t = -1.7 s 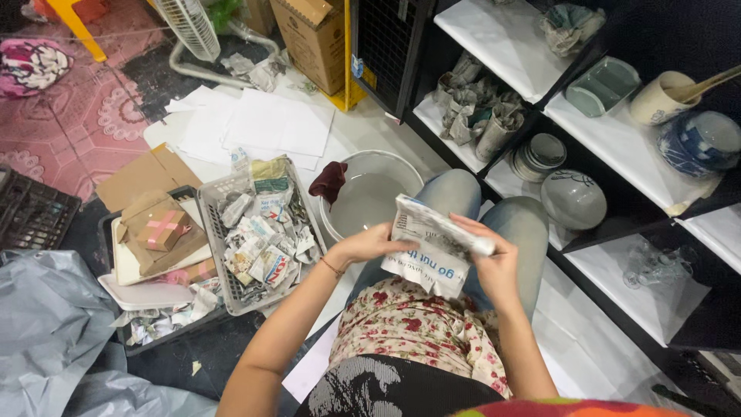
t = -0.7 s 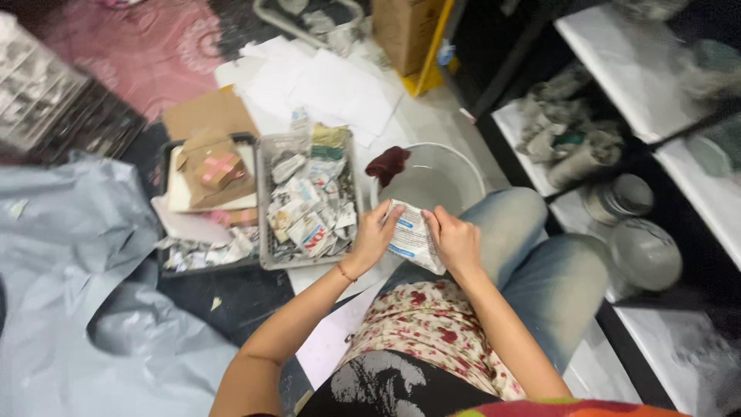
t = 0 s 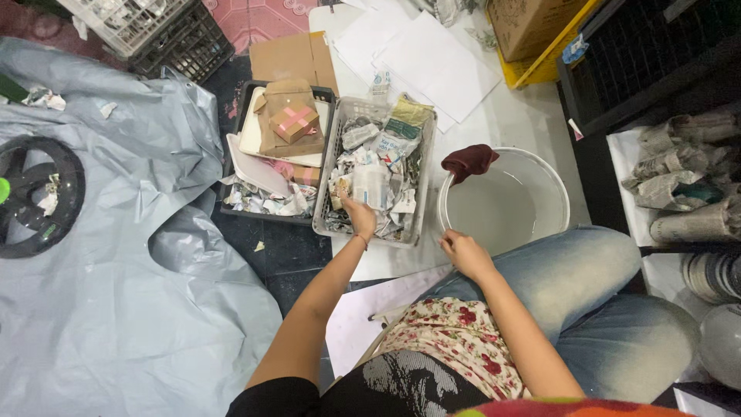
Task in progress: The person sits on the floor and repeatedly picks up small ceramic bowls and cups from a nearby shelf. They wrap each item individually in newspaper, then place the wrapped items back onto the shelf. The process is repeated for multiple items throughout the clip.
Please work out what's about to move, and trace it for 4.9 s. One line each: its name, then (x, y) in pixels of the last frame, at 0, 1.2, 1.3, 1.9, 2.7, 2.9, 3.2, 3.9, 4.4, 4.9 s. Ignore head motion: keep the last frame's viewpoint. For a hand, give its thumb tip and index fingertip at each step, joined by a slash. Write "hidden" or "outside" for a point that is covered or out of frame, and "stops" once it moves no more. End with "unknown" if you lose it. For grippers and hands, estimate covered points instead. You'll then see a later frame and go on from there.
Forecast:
newspaper sheet with light blue patch: outside outside outside outside outside outside outside outside (670, 348) (471, 245)
small white bowl with blue-green motif: hidden hidden hidden hidden hidden hidden hidden (715, 343) (602, 301) (522, 271)
left hand: (364, 200)/(338, 184) outside outside outside (724, 226)/outside (716, 241)/outside (711, 300)/(737, 330) (662, 293)/(685, 329) (573, 259)/(582, 282) (439, 227)/(462, 243)
right hand: (442, 242)/(447, 244) outside outside outside (737, 285)/outside (739, 331)/outside outside outside (640, 326)/(647, 316) (545, 268)/(544, 270)

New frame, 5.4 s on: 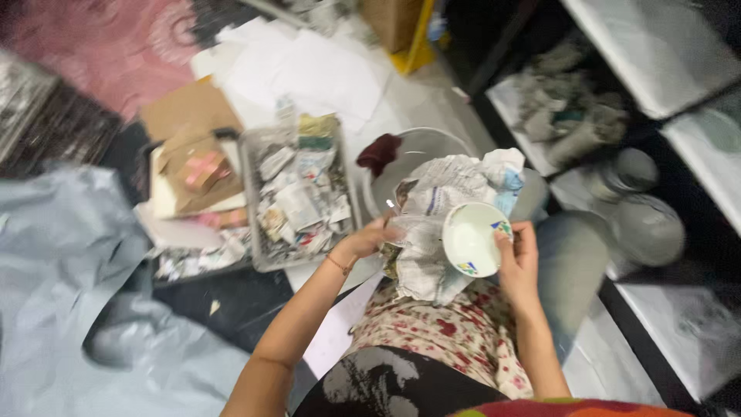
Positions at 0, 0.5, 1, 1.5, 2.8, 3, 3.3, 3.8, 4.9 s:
newspaper sheet with light blue patch: (434, 220) (540, 253) (552, 231) (547, 245) (586, 255) (580, 247) (567, 249) (556, 263) (554, 285)
small white bowl with blue-green motif: (477, 239) (709, 223) outside (677, 235) (658, 224) stops
left hand: (398, 231)/(409, 215) (601, 242)/(556, 226) (641, 252)/(700, 215) (624, 245)/(646, 215) (636, 246)/(692, 217) (631, 228)/(664, 194) (558, 198)/(539, 144) (540, 240)/(536, 231) (534, 257)/(554, 232)
right hand: (497, 231)/(500, 233) (728, 251)/(731, 254) outside (679, 251)/(667, 248) (670, 285)/(630, 257) (611, 276)/(615, 255) (629, 274)/(633, 273) (598, 304)/(604, 297) (609, 325)/(626, 343)

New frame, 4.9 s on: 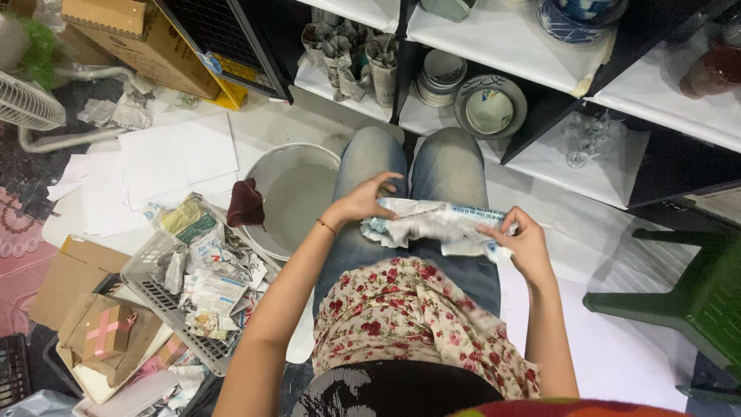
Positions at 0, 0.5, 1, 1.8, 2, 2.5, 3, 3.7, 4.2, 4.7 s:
newspaper sheet with light blue patch: (434, 225) (469, 192) (442, 183) (372, 228) (313, 263) (229, 294) (199, 251) stops
left hand: (396, 219)/(400, 186) (428, 201)/(435, 149) (424, 209)/(408, 166) (354, 247)/(326, 200) (296, 266)/(281, 251) (206, 313)/(189, 312) (249, 298)/(232, 288) (266, 154)/(274, 142) outside outside
right hand: (485, 230)/(505, 234) (509, 205)/(529, 178) (421, 241)/(424, 211) (371, 243)/(365, 221) (310, 272)/(312, 259) (240, 291)/(234, 277) (264, 283)/(251, 269) (295, 166)/(295, 158) outside outside

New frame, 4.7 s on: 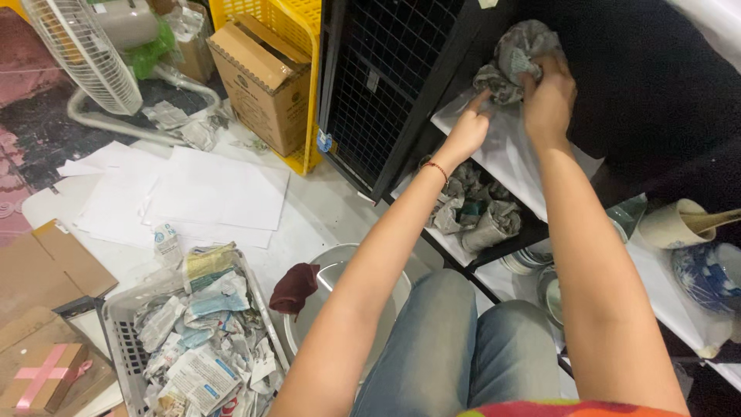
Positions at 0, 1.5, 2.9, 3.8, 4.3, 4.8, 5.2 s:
newspaper sheet with red SAIGON headline: (527, 49) (537, 386) outside (499, 331) (499, 326) (534, 364) (512, 375)
small pale green bowl: hidden (511, 362) outside (585, 324) (583, 312) stops
left hand: (489, 109)/(489, 89) (472, 345)/(489, 309) (509, 371)/(485, 367) (546, 343)/(564, 299) (546, 335)/(560, 313) (570, 332)/(587, 322) (505, 319)/(529, 314)
right hand: (523, 75)/(533, 59) (526, 401)/(596, 344) outside/(587, 413) (591, 347)/(596, 355) (588, 326)/(597, 341) (596, 362)/(578, 343) (556, 368)/(550, 358)

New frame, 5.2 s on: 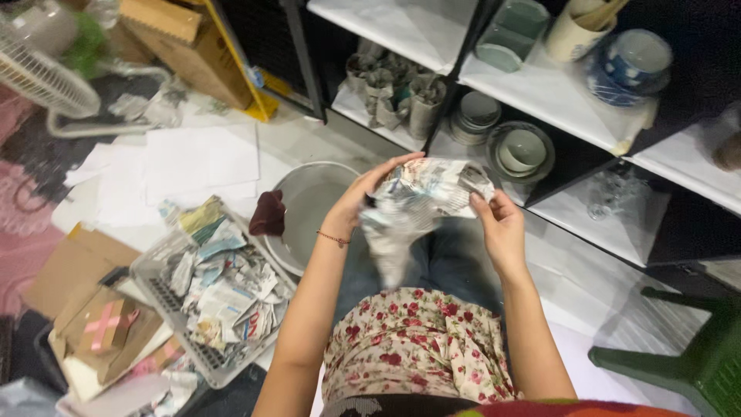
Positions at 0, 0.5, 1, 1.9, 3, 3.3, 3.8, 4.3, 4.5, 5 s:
newspaper sheet with red SAIGON headline: (417, 206) (374, 232) (405, 238) (438, 234) (432, 272) (418, 283) (410, 283) (407, 274) (410, 263) (410, 275)
left hand: (395, 162)/(422, 155) (300, 215)/(330, 197) (353, 244)/(356, 210) (391, 256)/(360, 198) (382, 284)/(396, 260) (375, 268)/(390, 245) (386, 280)/(396, 242) (376, 276)/(384, 232) (370, 262)/(362, 225) (358, 245)/(387, 235)
right hand: (474, 198)/(472, 193) (452, 205)/(457, 201) (441, 226)/(449, 213) (449, 237)/(445, 224) (473, 256)/(461, 243) (468, 271)/(450, 263) (484, 294)/(450, 281) (439, 288)/(428, 257) (445, 266)/(441, 260) (477, 293)/(433, 283)

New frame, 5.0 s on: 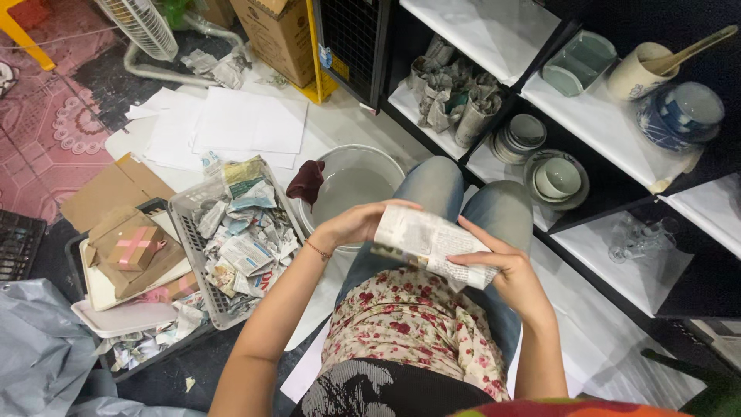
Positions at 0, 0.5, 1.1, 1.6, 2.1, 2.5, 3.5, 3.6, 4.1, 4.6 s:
newspaper sheet with red SAIGON headline: (433, 244) (399, 230) (298, 255) (259, 278) (222, 274) (237, 276) (240, 251) stops
small newspaper-wrapped bundle: hidden hidden outside hidden hidden hidden hidden hidden outside (348, 69)
left hand: (391, 209)/(417, 209) (391, 235)/(392, 223) (277, 237)/(269, 229) (242, 263)/(243, 264) (222, 282)/(198, 277) (264, 281)/(262, 271) (418, 67)/(428, 40) (431, 41)/(440, 8) (433, 16)/outside (374, 105)/(395, 93)
right hand: (492, 276)/(454, 255) (401, 251)/(420, 212) (307, 252)/(318, 246) (263, 263)/(275, 268) (257, 269)/(251, 250) (281, 276)/(273, 262) (424, 57)/(432, 50) (443, 22)/(451, 11) outside (385, 121)/(388, 100)

